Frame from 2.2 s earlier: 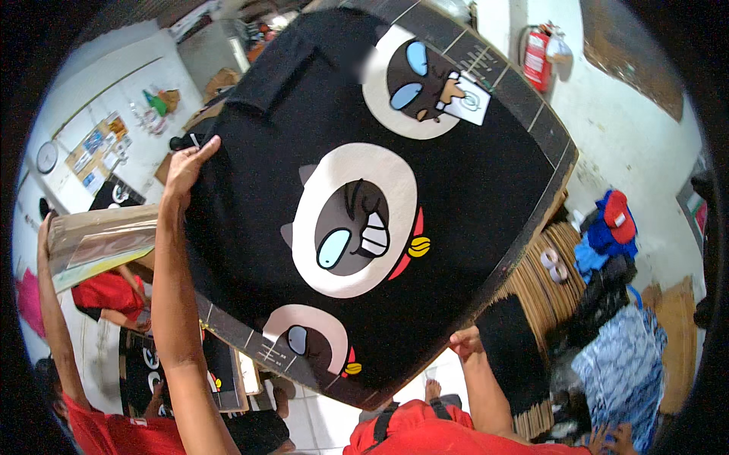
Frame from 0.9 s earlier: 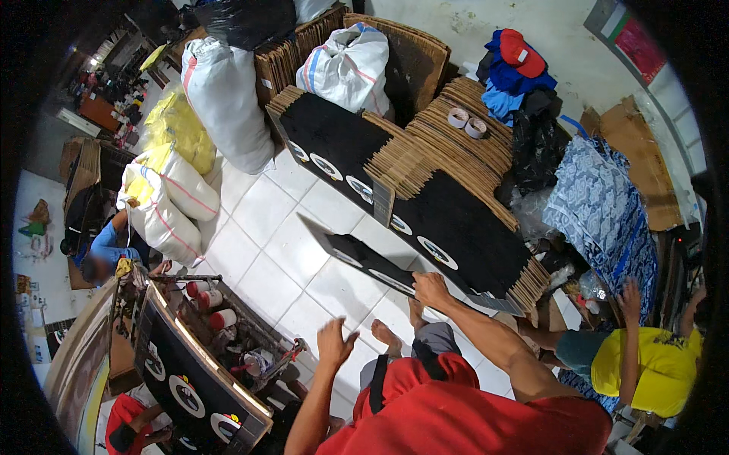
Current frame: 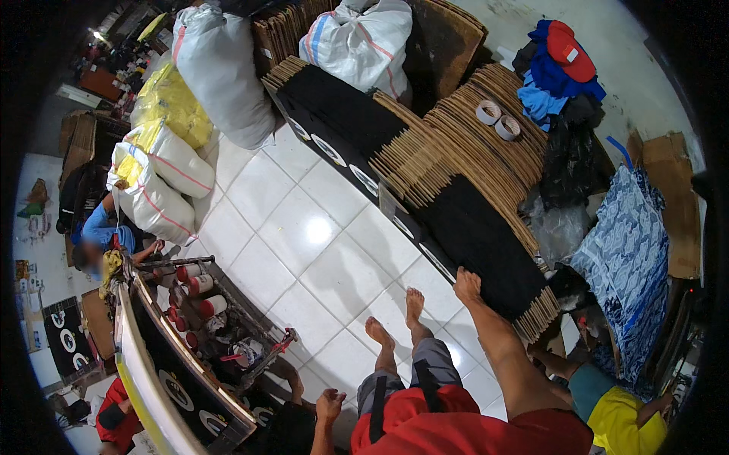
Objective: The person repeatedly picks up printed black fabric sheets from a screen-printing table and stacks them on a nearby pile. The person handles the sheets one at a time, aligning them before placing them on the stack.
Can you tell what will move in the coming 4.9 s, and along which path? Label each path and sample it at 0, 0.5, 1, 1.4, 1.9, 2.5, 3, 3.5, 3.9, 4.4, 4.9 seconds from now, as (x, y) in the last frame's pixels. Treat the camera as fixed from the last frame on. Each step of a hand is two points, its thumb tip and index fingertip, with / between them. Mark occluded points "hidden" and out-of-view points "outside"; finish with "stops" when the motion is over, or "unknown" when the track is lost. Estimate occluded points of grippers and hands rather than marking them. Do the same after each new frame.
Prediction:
board with black cat-print fabric: (440, 265) (442, 265) (441, 260) (400, 222) stops
left hand: (344, 394)/(335, 392) (344, 394)/(334, 391) (348, 392)/(338, 390) (342, 381)/(334, 379) (316, 372)/(314, 373) (324, 368)/(326, 369) (343, 360)/(345, 362) (364, 360)/(368, 364) (347, 342)/(352, 347) (366, 348)/(365, 354) (359, 347)/(361, 352)
right hand: (462, 279)/(462, 272) (465, 276)/(467, 267) (466, 274)/(469, 265) (440, 328)/(446, 317) (442, 363)/(448, 354) (443, 331)/(447, 323) (428, 248)/(426, 246) (421, 258)/(424, 257) (429, 248)/(433, 243) (409, 246)/(411, 244) (415, 247)/(416, 246)

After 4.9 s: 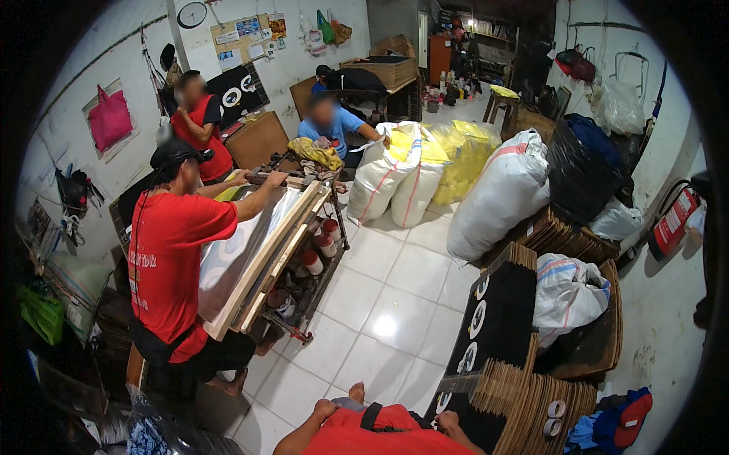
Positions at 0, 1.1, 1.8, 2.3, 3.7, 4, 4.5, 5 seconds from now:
board with black cat-print fabric: hidden hidden hidden hidden (271, 277) (260, 274) (241, 236) (315, 249)
left hand: (342, 406)/(334, 409) (340, 407)/(333, 407) (337, 402)/(333, 406) (317, 400)/(314, 405) (240, 337)/(239, 338) (228, 332)/(228, 335) (210, 338)/(208, 341) (207, 249)/(202, 244)
right hand: (437, 417)/(438, 418) (430, 414)/(432, 416) (435, 408)/(433, 408) (426, 399)/(426, 401) (313, 308)/(315, 308) (267, 267)/(269, 266) (284, 273)/(284, 268) (386, 357)/(390, 338)

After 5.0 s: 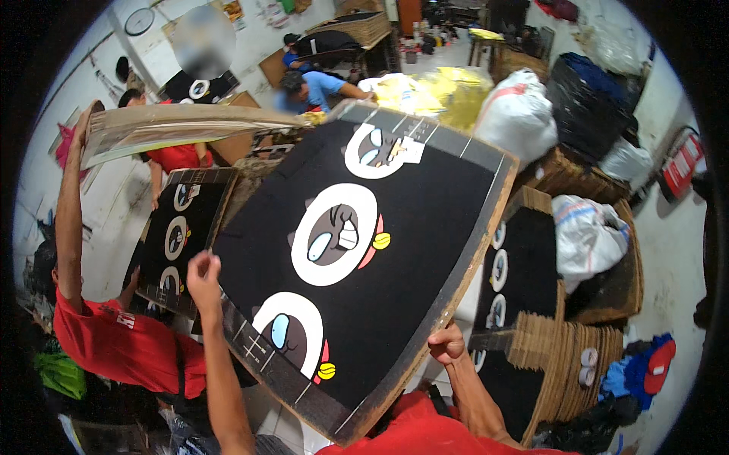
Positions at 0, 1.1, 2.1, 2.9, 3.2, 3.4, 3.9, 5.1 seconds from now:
board with black cat-print fabric: (336, 234) (462, 209) (482, 259) (439, 417) (412, 378) (407, 362) (448, 351) (481, 291)
left hand: (215, 260)/(208, 255) outside/(248, 5) unknown
right hand: (432, 338)/(433, 318) (503, 424)/(511, 379) (472, 434)/(480, 403) unknown

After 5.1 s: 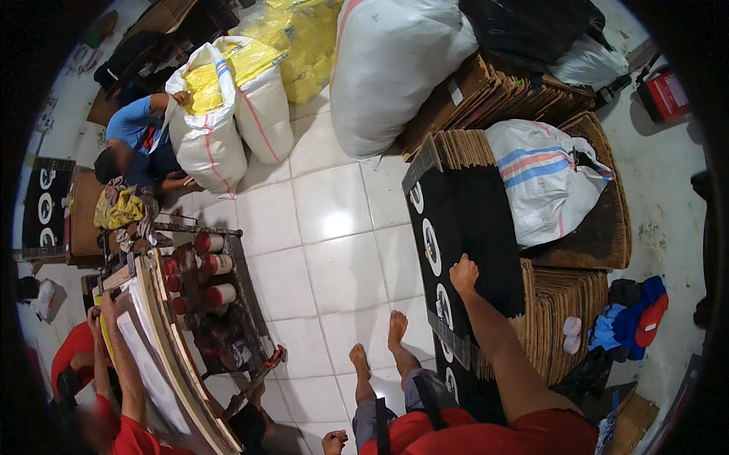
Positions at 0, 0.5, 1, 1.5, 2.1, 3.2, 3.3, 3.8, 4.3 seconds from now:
left hand: (342, 432)/(341, 433) (337, 427)/(337, 428) (333, 414)/(332, 414) (301, 411)/(302, 411) (321, 422)/(320, 421) (309, 436)/(310, 436) (307, 435)/(309, 436) (318, 431)/(320, 432) (315, 433)/(317, 434)
right hand: (457, 265)/(462, 261) (457, 265)/(464, 261) (440, 329)/(447, 320) (417, 405)/(420, 399) (426, 417)/(428, 411) (400, 399)/(400, 398) (394, 401)/(393, 399) (427, 400)/(429, 398) (401, 400)/(401, 398)

